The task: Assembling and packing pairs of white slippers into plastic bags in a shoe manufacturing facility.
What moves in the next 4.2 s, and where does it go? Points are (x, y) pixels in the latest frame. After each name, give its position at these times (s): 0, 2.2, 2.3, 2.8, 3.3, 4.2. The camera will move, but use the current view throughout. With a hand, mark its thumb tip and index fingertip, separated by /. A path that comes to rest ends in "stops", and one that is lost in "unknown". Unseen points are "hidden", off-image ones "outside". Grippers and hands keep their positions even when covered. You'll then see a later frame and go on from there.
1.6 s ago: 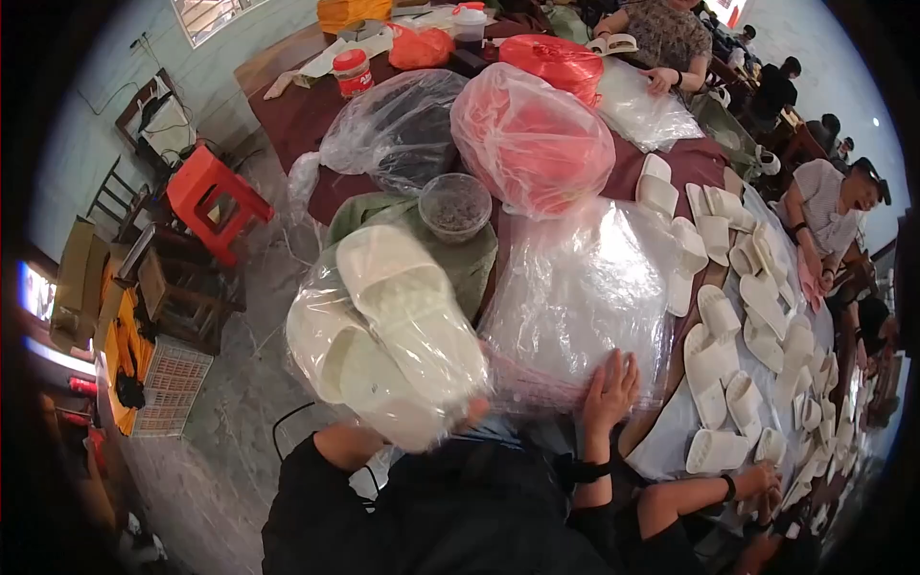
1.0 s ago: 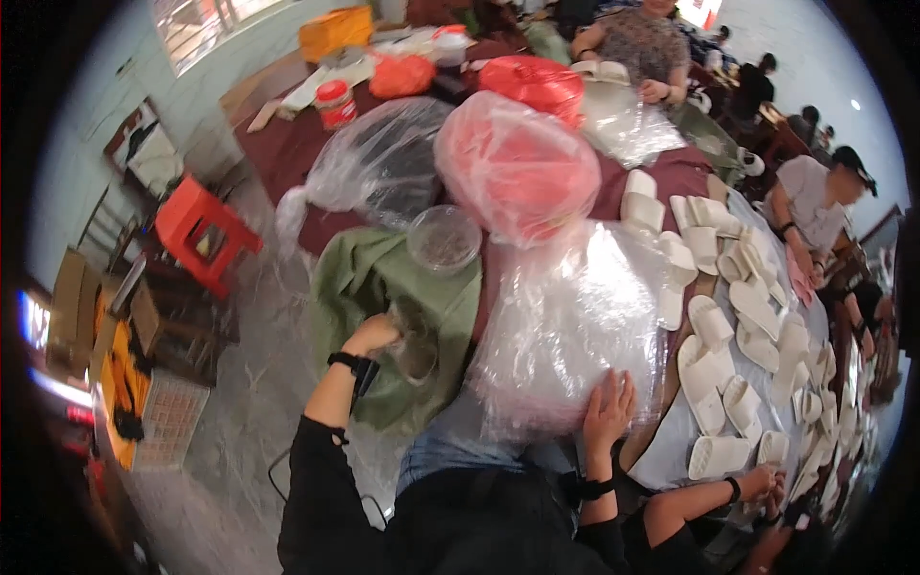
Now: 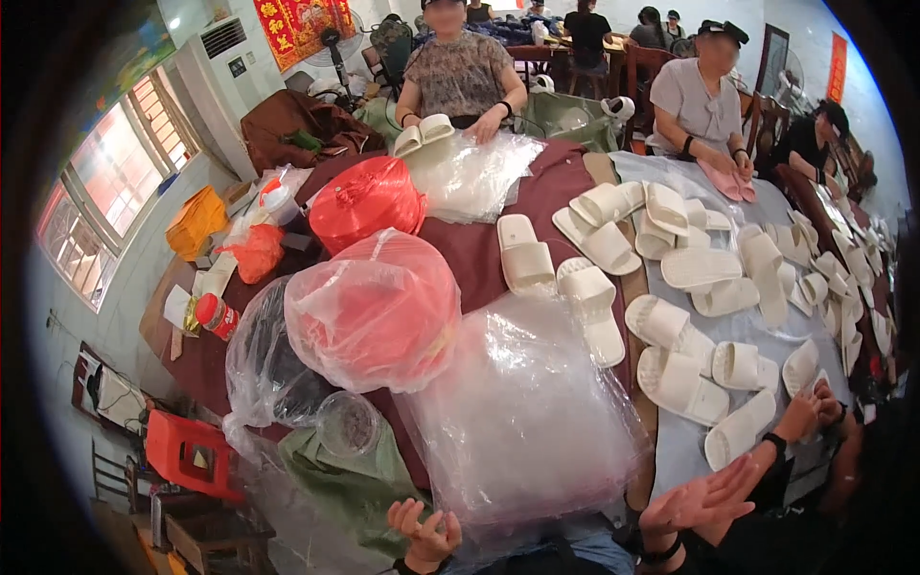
left hand: (445, 504)/(434, 493) (481, 467)/(471, 446) (484, 467)/(474, 445) (485, 458)/(472, 430) (490, 441)/(477, 412) (519, 464)/(518, 437)
right hand: (563, 421)/(604, 375) (674, 431)/(695, 391) (679, 438)/(699, 397) (576, 452)/(588, 421) (576, 434)/(588, 404) (707, 389)/(733, 373)

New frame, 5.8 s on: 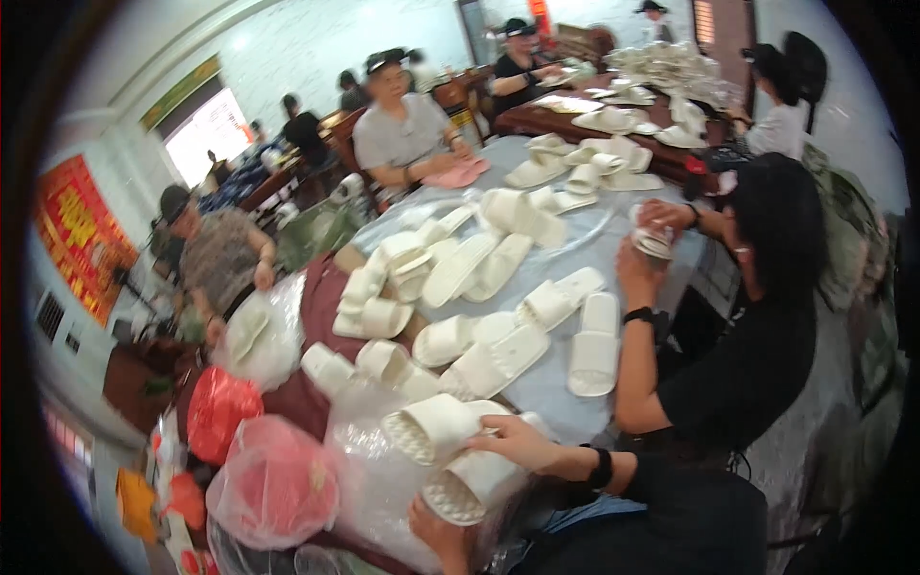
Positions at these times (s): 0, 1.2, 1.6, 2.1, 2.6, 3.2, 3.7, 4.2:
pair of white slippers: (463, 454) (540, 526) (527, 491) (509, 471) (489, 478) (449, 473) (461, 448) (471, 455)
clear plastic bag: (385, 460) (385, 460) (407, 470) (409, 477) (406, 475) (408, 475) (404, 435) (407, 472)
left hand: (479, 513)/(456, 493) (433, 512)/(429, 497) (441, 494)/(437, 479) (479, 501)/(453, 485) (470, 500)/(460, 486) (501, 503)/(481, 488) (441, 498)/(428, 482) (476, 503)/(462, 487)
right hand: (467, 440)/(466, 439) (536, 498)/(538, 514) (537, 486)/(524, 492) (521, 505)/(498, 472) (490, 510)/(473, 485) (465, 480)/(454, 480) (485, 457)/(473, 448) (478, 462)/(467, 447)

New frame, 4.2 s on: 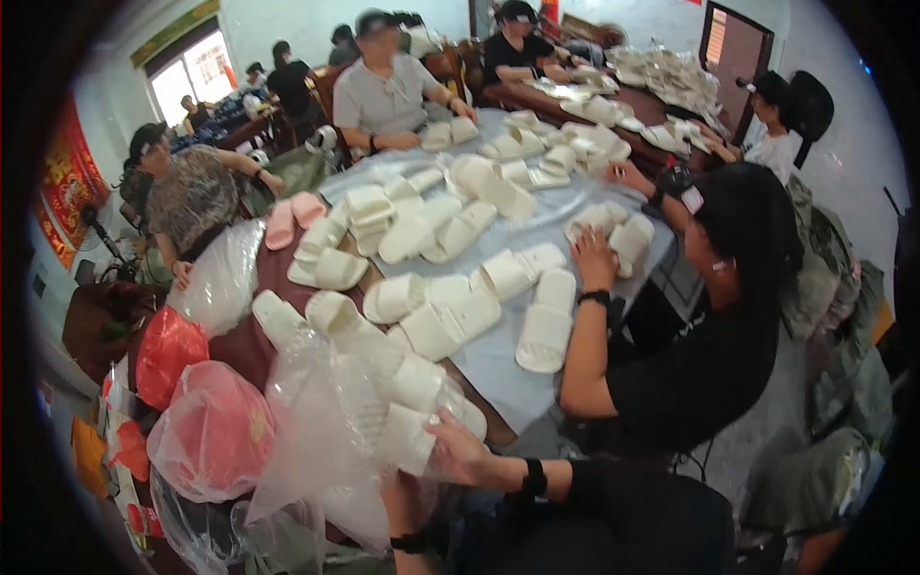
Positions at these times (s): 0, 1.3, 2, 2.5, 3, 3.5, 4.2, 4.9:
pair of white slippers: (418, 413) (410, 431) (395, 433) (404, 429) (402, 418) (403, 418) (390, 418) (389, 416)
clear plastic bag: (352, 424) (357, 429) (357, 431) (366, 429) (379, 419) (385, 416) (376, 415) (396, 423)
left hand: (417, 465)/(405, 446) (364, 477)/(397, 441) (405, 474)/(413, 455) (421, 472)/(413, 450) (418, 478)/(410, 451) (417, 480)/(416, 456) (416, 480)/(418, 448) (381, 455)/(410, 447)
right hand: (424, 421)/(415, 404) (403, 437)/(392, 421) (414, 459)/(394, 413) (405, 436)/(413, 422) (402, 434)/(402, 418) (399, 423)/(405, 415) (421, 441)/(404, 411) (472, 390)/(456, 377)

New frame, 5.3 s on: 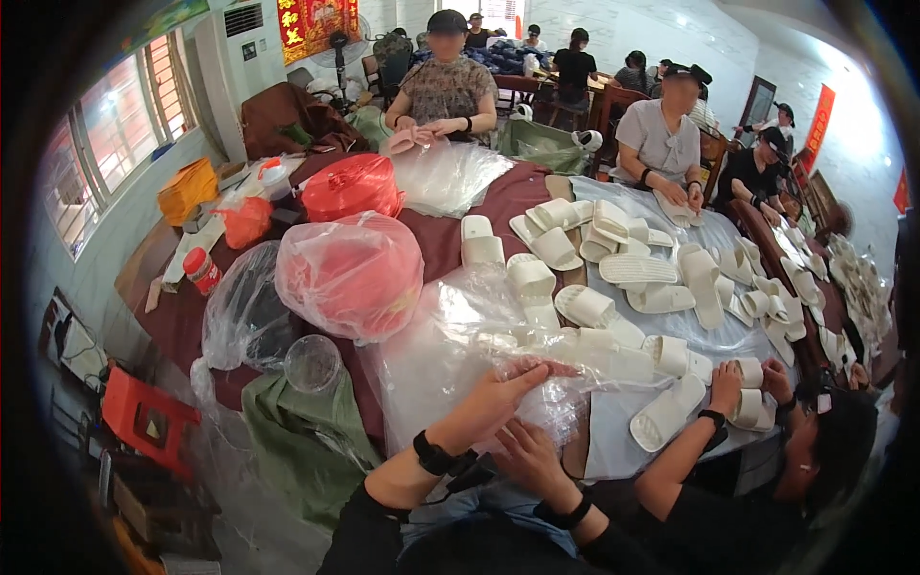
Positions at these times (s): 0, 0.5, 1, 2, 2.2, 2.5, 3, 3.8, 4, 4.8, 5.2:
pair of white slippers: (553, 367) (465, 406) (232, 443) (351, 484) (387, 470) (380, 465) (373, 468) (373, 467) (385, 455) (360, 455) (311, 461)
clear plastic bag: (561, 374) (478, 403) (258, 438) (354, 488) (390, 471) (389, 469) (385, 474) (380, 468) (395, 451) (370, 459) (309, 471)
green woven sack: (309, 438) (309, 438) (309, 438) (309, 438) (309, 438) (333, 456) (335, 460) (305, 463) (315, 463) (307, 453) (319, 433)
left hand: (543, 367)/(566, 370) (406, 455)/(434, 438) (174, 447)/(191, 433) (356, 531)/(375, 530) (318, 480)/(336, 483) (347, 475)/(348, 462) (312, 493)/(306, 488) (258, 521)/(255, 513) (283, 509)/(270, 497) (394, 518)/(394, 507) (400, 531)/(406, 511)

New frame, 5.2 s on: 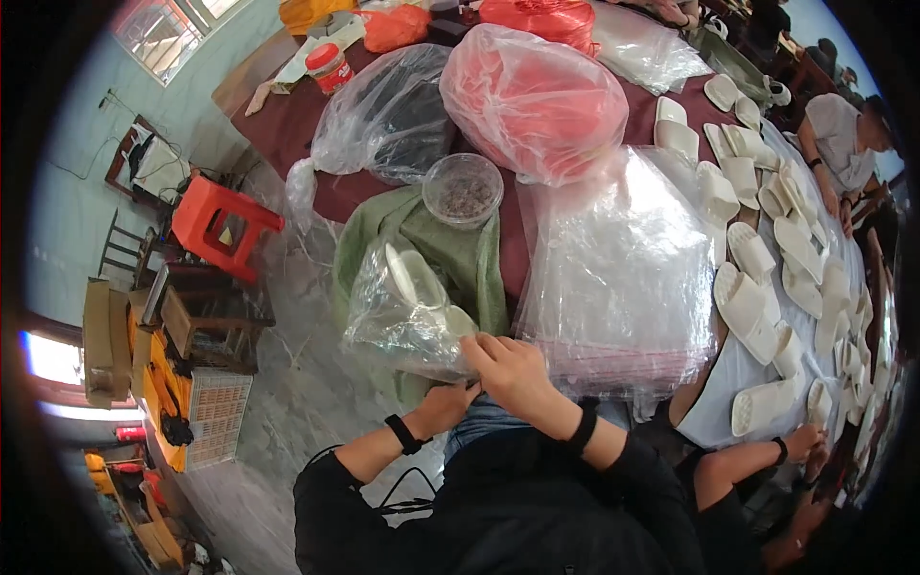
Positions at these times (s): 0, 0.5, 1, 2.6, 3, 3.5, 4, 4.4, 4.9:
pair of white slippers: (417, 302) (449, 325) hidden hidden hidden hidden hidden hidden hidden
clear plastic bag: (410, 313) (449, 325) hidden hidden hidden hidden hidden hidden hidden
green woven sack: (424, 266) (418, 295) (422, 289) (421, 295) (423, 301) (429, 297) (415, 297) (409, 297) (427, 311)
left hand: (468, 399)/(484, 379) (467, 392)/(479, 379) (482, 346)/(464, 302) (459, 368)/(462, 359) (446, 383)/(449, 379) (370, 375)/(361, 358) (332, 353)/(294, 366) (351, 329)/(348, 337) (472, 262)/(491, 239)
right hand: (484, 370)/(468, 345) (475, 378)/(471, 349) (521, 355)/(522, 349) (519, 349)/(520, 329) (521, 350)/(522, 334) (518, 345)/(521, 335) (516, 350)/(519, 340) (517, 358)/(516, 343) (487, 385)/(501, 320)

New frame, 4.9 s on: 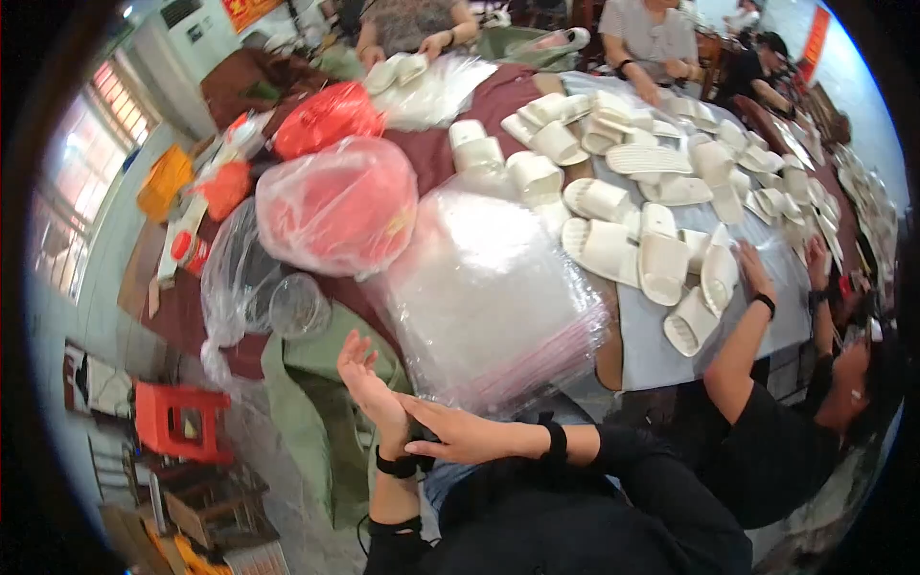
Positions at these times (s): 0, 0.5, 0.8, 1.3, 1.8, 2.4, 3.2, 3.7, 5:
pair of white slippers: (687, 262) (687, 262) (687, 262) (687, 262) (687, 262) (687, 262) (687, 262) (669, 265) (646, 255)
left hand: (345, 369)/(353, 343) (356, 350)/(379, 335) (364, 347)/(379, 336) (409, 492)/(414, 496) (486, 558)/(505, 562) outside (482, 449)/(480, 426) (465, 394)/(466, 374) (503, 372)/(500, 344)
right hand: (410, 454)/(395, 399) (439, 444)/(425, 404) (453, 460)/(432, 429) (531, 403)/(516, 401) (540, 354)/(525, 354) (536, 381)/(524, 366) (696, 256)/(716, 242) (664, 254)/(670, 241) (639, 255)/(653, 251)

